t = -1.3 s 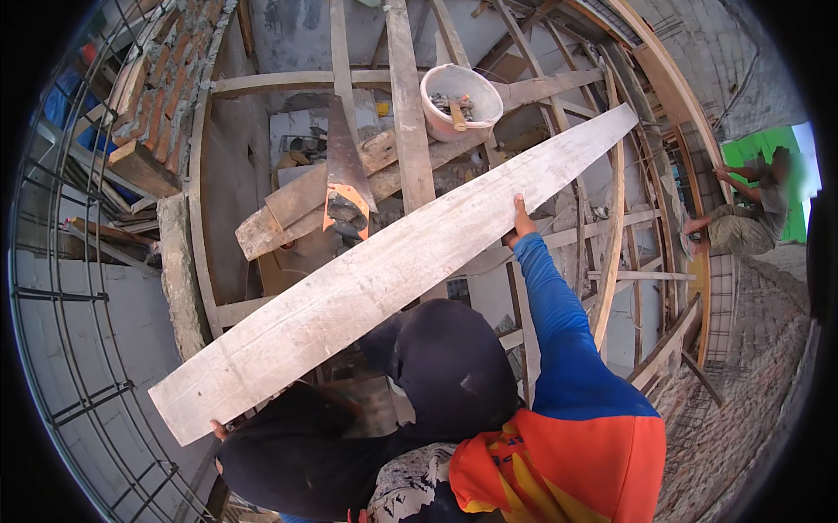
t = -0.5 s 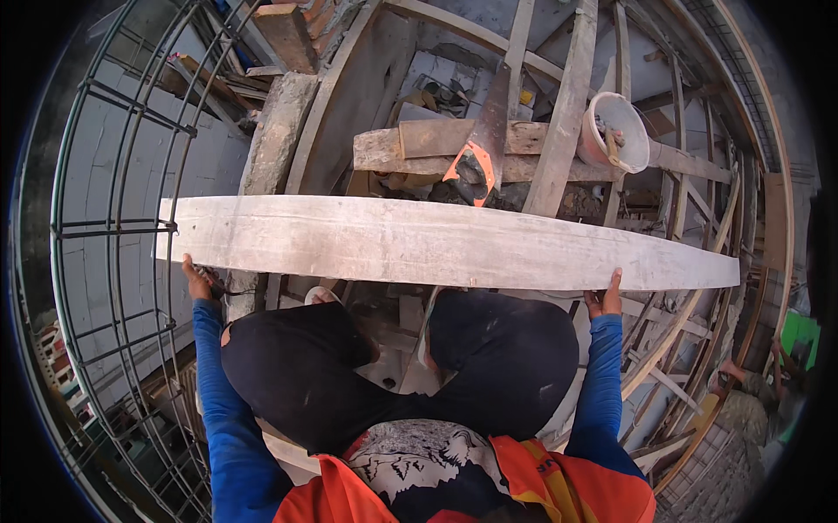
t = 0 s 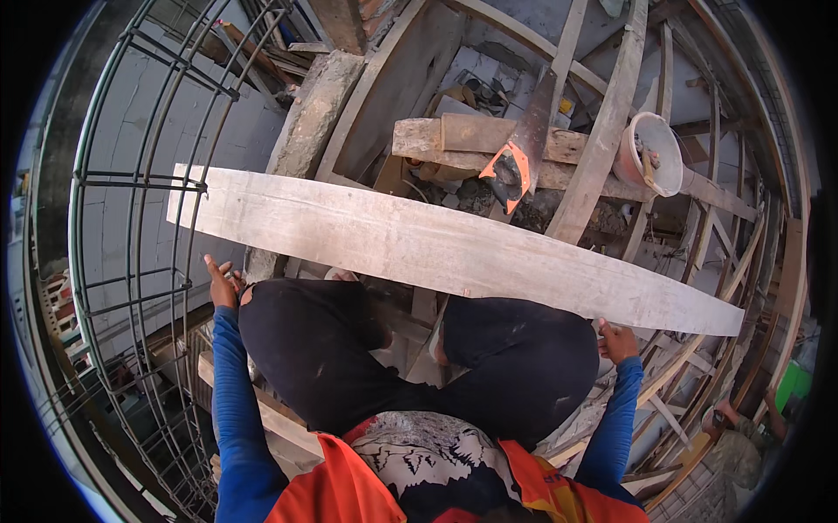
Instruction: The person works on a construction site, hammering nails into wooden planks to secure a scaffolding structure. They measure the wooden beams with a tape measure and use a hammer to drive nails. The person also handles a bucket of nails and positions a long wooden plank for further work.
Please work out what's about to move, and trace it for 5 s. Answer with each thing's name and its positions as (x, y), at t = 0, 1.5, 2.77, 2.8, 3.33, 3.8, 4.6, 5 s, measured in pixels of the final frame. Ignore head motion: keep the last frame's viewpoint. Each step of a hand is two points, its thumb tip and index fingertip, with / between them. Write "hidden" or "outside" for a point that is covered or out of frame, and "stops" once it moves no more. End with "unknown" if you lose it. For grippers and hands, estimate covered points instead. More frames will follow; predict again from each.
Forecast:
tape measure with yellow blade: hidden (439, 221) (613, 289) (611, 288) (633, 291) (635, 293) (610, 277) (604, 271)
left hand: (199, 258)/(227, 262) (265, 231)/(272, 238) (291, 226)/(312, 218) (287, 224)/(308, 216) (235, 207)/(258, 196) (227, 206)/(249, 195) (308, 231)/(337, 230) (304, 233)/(332, 218)
right hand: (607, 310)/(602, 325) (431, 237)/(438, 229) (608, 295)/(605, 273) (606, 293)/(602, 271) (631, 296)/(629, 277) (632, 297)/(630, 278) (609, 284)/(605, 264) (600, 280)/(599, 257)

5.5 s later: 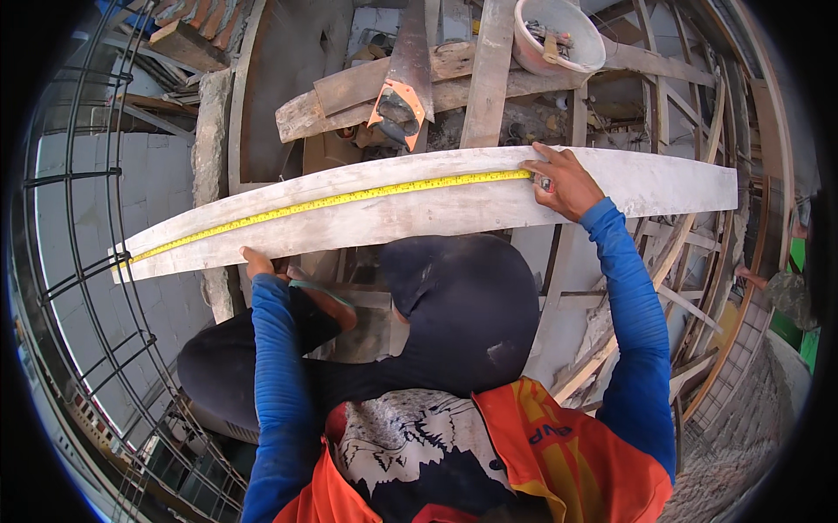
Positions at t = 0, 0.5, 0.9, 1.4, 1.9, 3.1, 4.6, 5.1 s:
tape measure with yellow blade: (541, 179) (591, 180) (587, 179) (589, 173) (624, 190) (639, 198) (633, 171) (630, 168)
hand saw with orange handle: (409, 72) (409, 72) (409, 72) (379, 62) (385, 27) (636, 130) (661, 254) (623, 282)
left hand: (241, 243)/(261, 243) (325, 207)/(304, 193) (351, 161)/(342, 159) (369, 112)/(355, 114) (314, 74)/(330, 84) (654, 194)/(644, 189) (595, 178)/(612, 167) (592, 173)/(609, 164)
right hand: (542, 187)/(528, 164) (590, 187)/(578, 163) (588, 188)/(576, 165) (595, 191)/(586, 167) (622, 193)/(615, 170) (652, 209)/(641, 186) (647, 338)/(638, 331) (632, 369)/(611, 367)

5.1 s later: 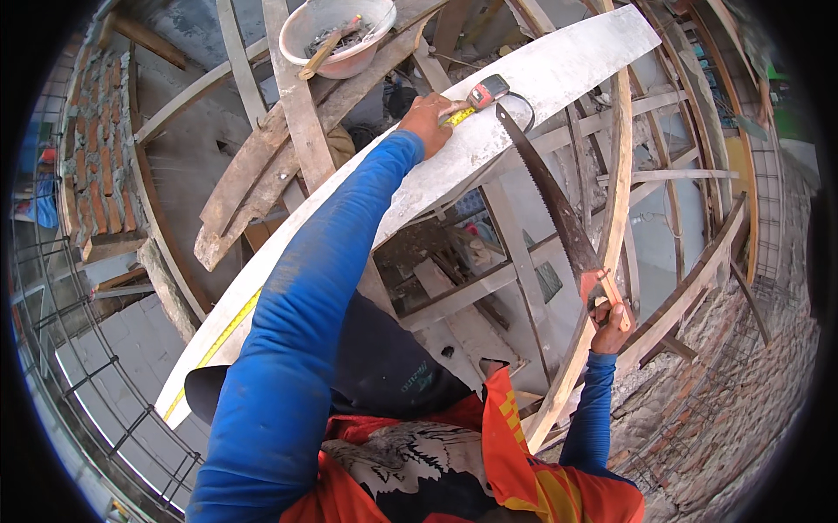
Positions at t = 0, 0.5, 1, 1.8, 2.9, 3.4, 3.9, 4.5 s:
tape measure with yellow blade: (487, 93) (490, 94) (487, 95) (486, 90) (486, 89) (468, 118) (398, 133) (340, 242)
hand saw with orange handle: (560, 213) (560, 221) (557, 220) (561, 215) (565, 218) (634, 128) (558, 79) (529, 100)
left hand: (448, 129)/(463, 106) (450, 129)/(458, 113) (444, 130)/(469, 108) (445, 128)/(463, 108) (446, 127)/(454, 104) (439, 122)/(433, 103) (368, 153)/(365, 127) (305, 239)/(301, 212)
right hand: (624, 304)/(604, 308) (621, 297)/(608, 298) (619, 291)/(607, 298) (621, 287)/(612, 291) (634, 293)/(621, 300) (604, 187)/(614, 182) (477, 113)/(505, 102) (346, 238)/(327, 199)

